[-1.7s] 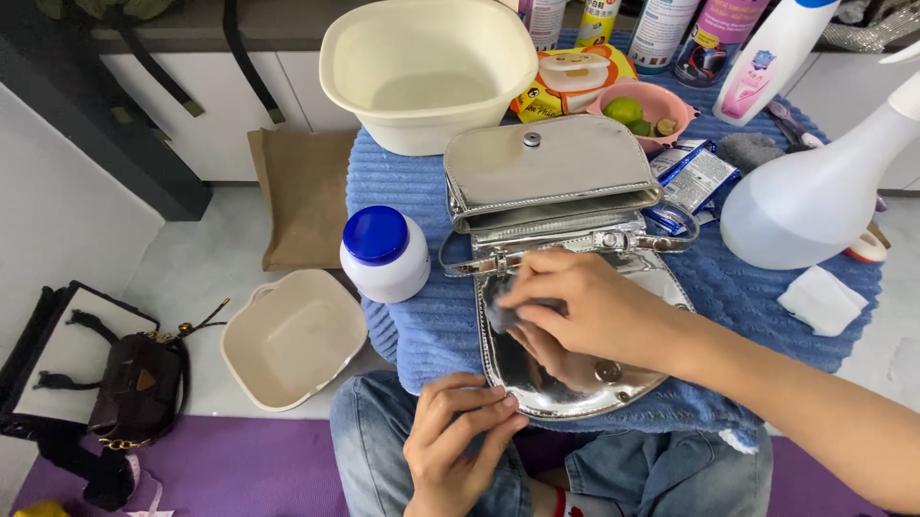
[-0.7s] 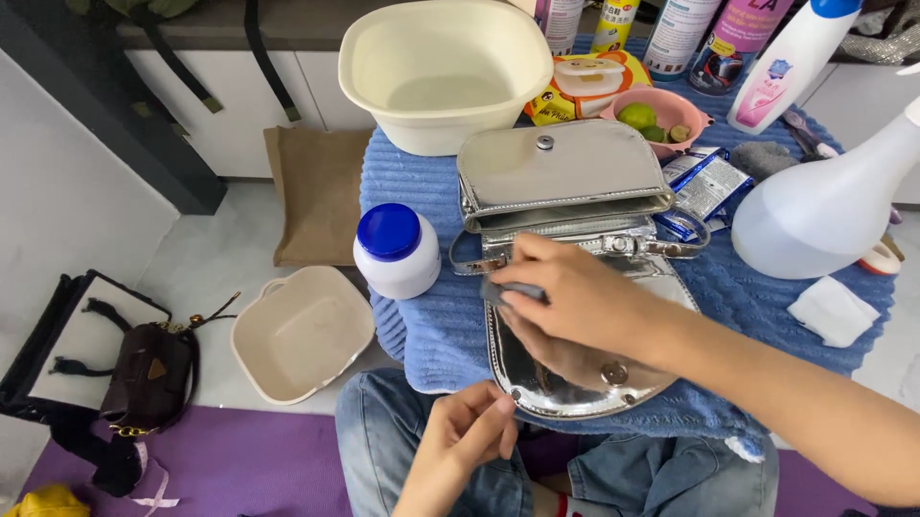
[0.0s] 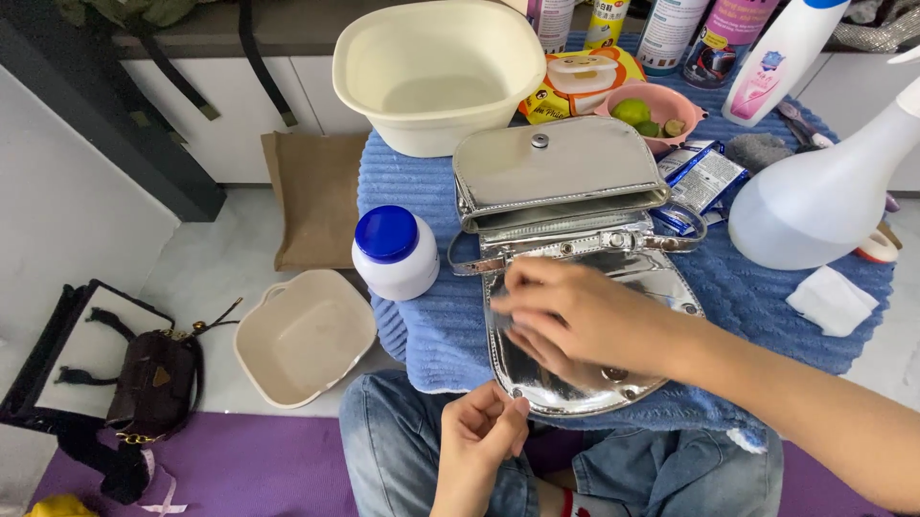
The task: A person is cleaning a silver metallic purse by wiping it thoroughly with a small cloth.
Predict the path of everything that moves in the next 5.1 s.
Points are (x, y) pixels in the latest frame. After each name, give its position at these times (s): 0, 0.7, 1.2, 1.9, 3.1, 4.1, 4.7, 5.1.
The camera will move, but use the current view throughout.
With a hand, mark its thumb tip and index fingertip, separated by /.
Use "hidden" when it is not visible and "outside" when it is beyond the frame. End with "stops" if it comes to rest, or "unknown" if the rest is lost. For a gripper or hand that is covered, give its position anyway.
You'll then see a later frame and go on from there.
small gray cloth: (502, 312) (530, 367) (501, 356) (529, 294) (518, 366) (543, 352) (536, 327) (545, 342)
left hand: (522, 406)/(522, 423) (514, 408)/(531, 429) (521, 395)/(528, 442) (532, 403)/(531, 442) (543, 430)/(543, 434) (532, 426)/(543, 431) (531, 406)/(545, 432) (538, 411)/(546, 428)
right hand: (526, 320)/(502, 316) (552, 383)/(515, 385) (519, 364)/(495, 352) (542, 306)/(522, 302) (531, 373)/(514, 372) (578, 355)/(550, 375) (567, 327)/(538, 341) (573, 349)/(542, 357)

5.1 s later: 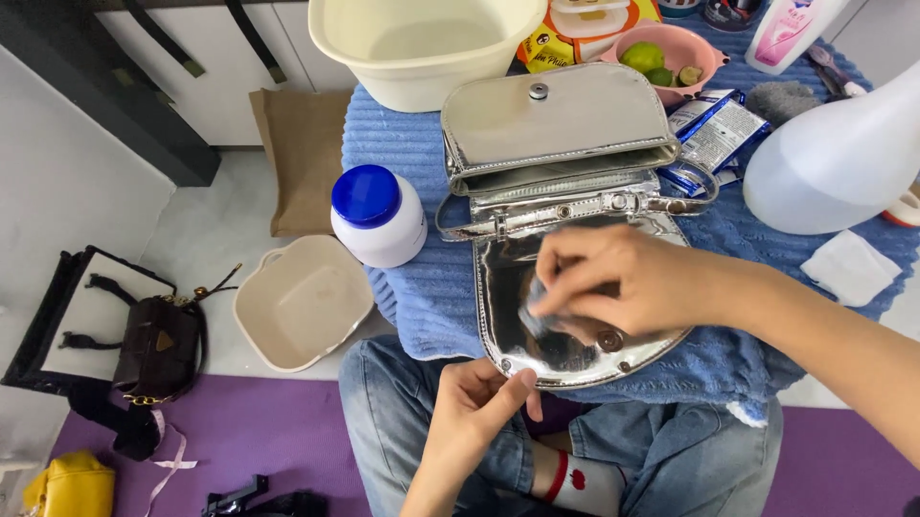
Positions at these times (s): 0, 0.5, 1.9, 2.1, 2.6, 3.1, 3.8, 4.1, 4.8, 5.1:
small gray cloth: (536, 306) (495, 253) (651, 245) (617, 256) (563, 282) (561, 300) (655, 357) (653, 360) (677, 285) (634, 317)
left hand: (529, 375)/(538, 393) (526, 367)/(527, 409) stops
right hand: (567, 312)/(533, 321) (524, 266)/(511, 260) (668, 258)/(649, 248) (636, 269)/(620, 267) (587, 291)/(567, 291) (593, 304)/(565, 313) (671, 382)/(637, 368) (678, 374)/(640, 372) (673, 298)/(663, 297) (636, 326)/(616, 317)

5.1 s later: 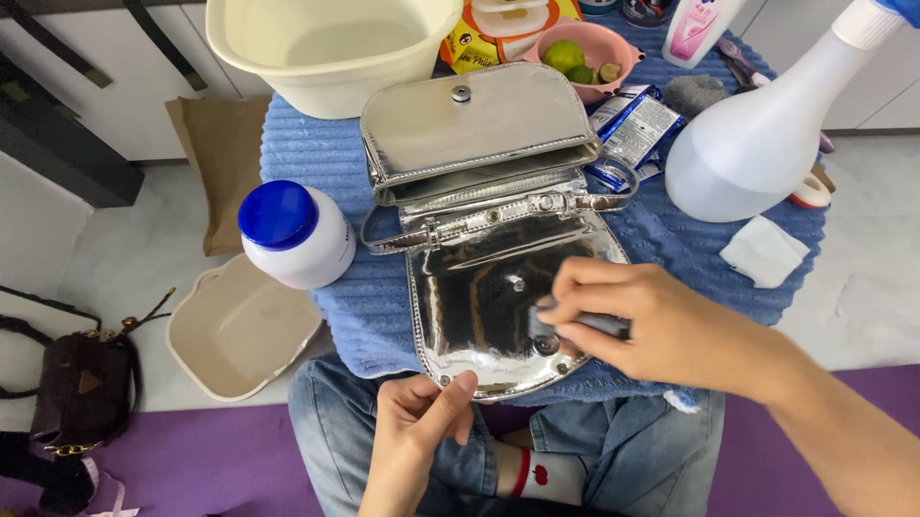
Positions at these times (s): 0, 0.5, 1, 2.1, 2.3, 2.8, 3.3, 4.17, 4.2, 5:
small gray cloth: (561, 322) (529, 292) (483, 311) (443, 352) (415, 310) (441, 334) (441, 324) (490, 248) (499, 244) (590, 232)
left hand: (468, 380)/(472, 417) (469, 386)/(468, 423) (468, 385)/(471, 427) (468, 392)/(482, 409) (472, 394)/(478, 405) (389, 373)/(474, 401) (458, 382)/(473, 398) (468, 382)/(478, 415) stops
right hand: (563, 330)/(544, 323) (558, 302)/(523, 293) (509, 311)/(482, 315) (470, 356)/(433, 367) (426, 320)/(403, 317) (461, 336)/(447, 341) (451, 342)/(431, 338) (515, 253)/(498, 250) (526, 250)/(509, 245) (586, 247)/(572, 238)

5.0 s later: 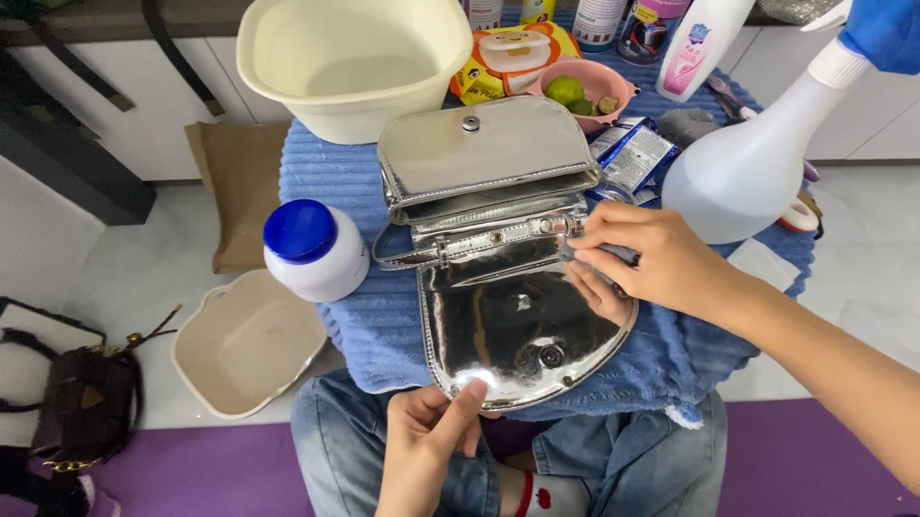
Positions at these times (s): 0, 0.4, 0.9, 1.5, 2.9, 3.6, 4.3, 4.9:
small gray cloth: (592, 251) (573, 316) (501, 347) (482, 294) (460, 391) (472, 332) (508, 366) (572, 344)
left hand: (477, 390)/(486, 421) (475, 390)/(486, 418) (475, 393)/(481, 426) (476, 397)/(488, 422) (487, 422)/(478, 424) (447, 418)/(477, 418) (470, 399)/(481, 438) (476, 396)/(493, 419)
right hand: (589, 265)/(575, 256) (582, 323)/(562, 319) (518, 350)/(495, 352) (494, 305)/(478, 310) (484, 389)/(473, 387) (505, 325)/(483, 346) (536, 351)/(525, 378) (582, 348)/(559, 349)

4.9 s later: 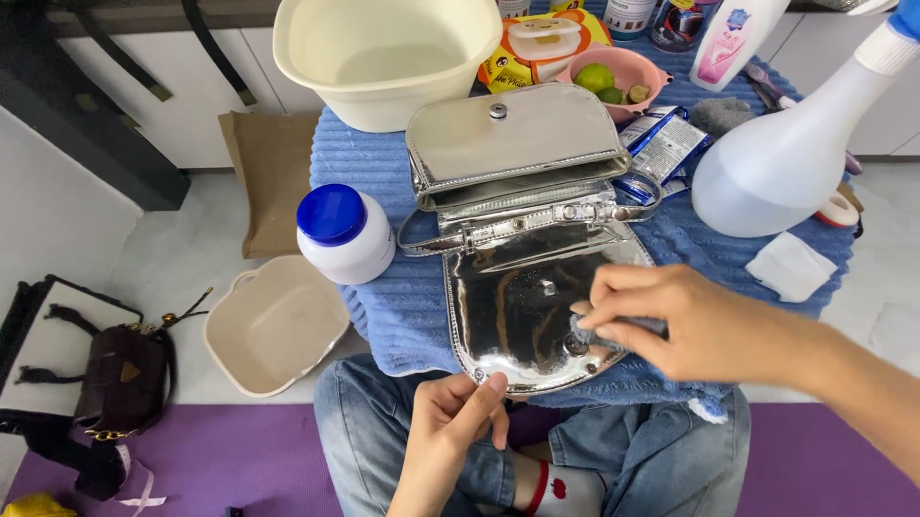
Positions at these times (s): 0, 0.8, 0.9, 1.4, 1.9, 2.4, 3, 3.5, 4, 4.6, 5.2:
small gray cloth: (595, 332) (500, 277) (546, 252) (467, 316) (468, 343) (471, 341) (628, 320) (635, 306) (625, 346) (546, 406) (593, 263)
white jar with blue lid: (345, 234) (345, 234) (345, 234) (345, 234) (345, 234) (345, 234) (342, 233) (357, 188) stops
left hand: (497, 381)/(513, 404) (492, 380)/(522, 399) (492, 383)/(521, 402) (490, 385)/(519, 405) (493, 384)/(520, 405) (496, 382)/(522, 404) (345, 284)/(298, 255) (356, 337)/(354, 326) (485, 398)/(501, 435) (472, 385)/(483, 421) (479, 387)/(498, 422)
right hand: (605, 336)/(582, 337) (518, 287)/(516, 284) (564, 251)/(562, 245) (483, 342)/(480, 331) (490, 321)/(474, 330) (483, 328)/(464, 335) (646, 325)/(614, 312) (649, 307)/(620, 302) (648, 358)/(618, 347) (578, 413)/(545, 414) (605, 256)/(584, 248)

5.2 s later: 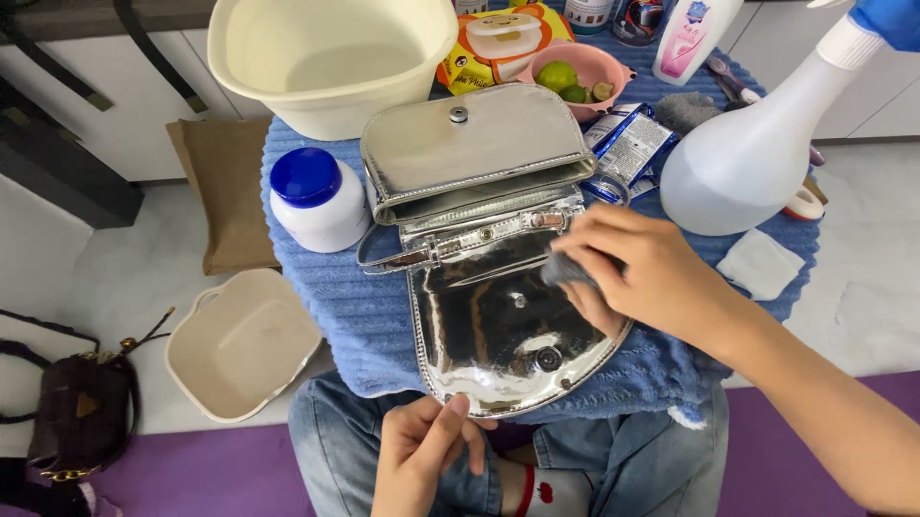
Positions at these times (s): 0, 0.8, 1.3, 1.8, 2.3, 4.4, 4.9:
small gray cloth: (565, 269) (460, 377) (448, 368) (410, 286) (556, 270) (699, 276) (690, 271)
right hand: (576, 261)/(555, 254) (482, 382)/(447, 386) (492, 371)/(451, 393) (430, 290)/(429, 289) (586, 280)/(561, 266) (688, 268)/(699, 217) (907, 230)/outside

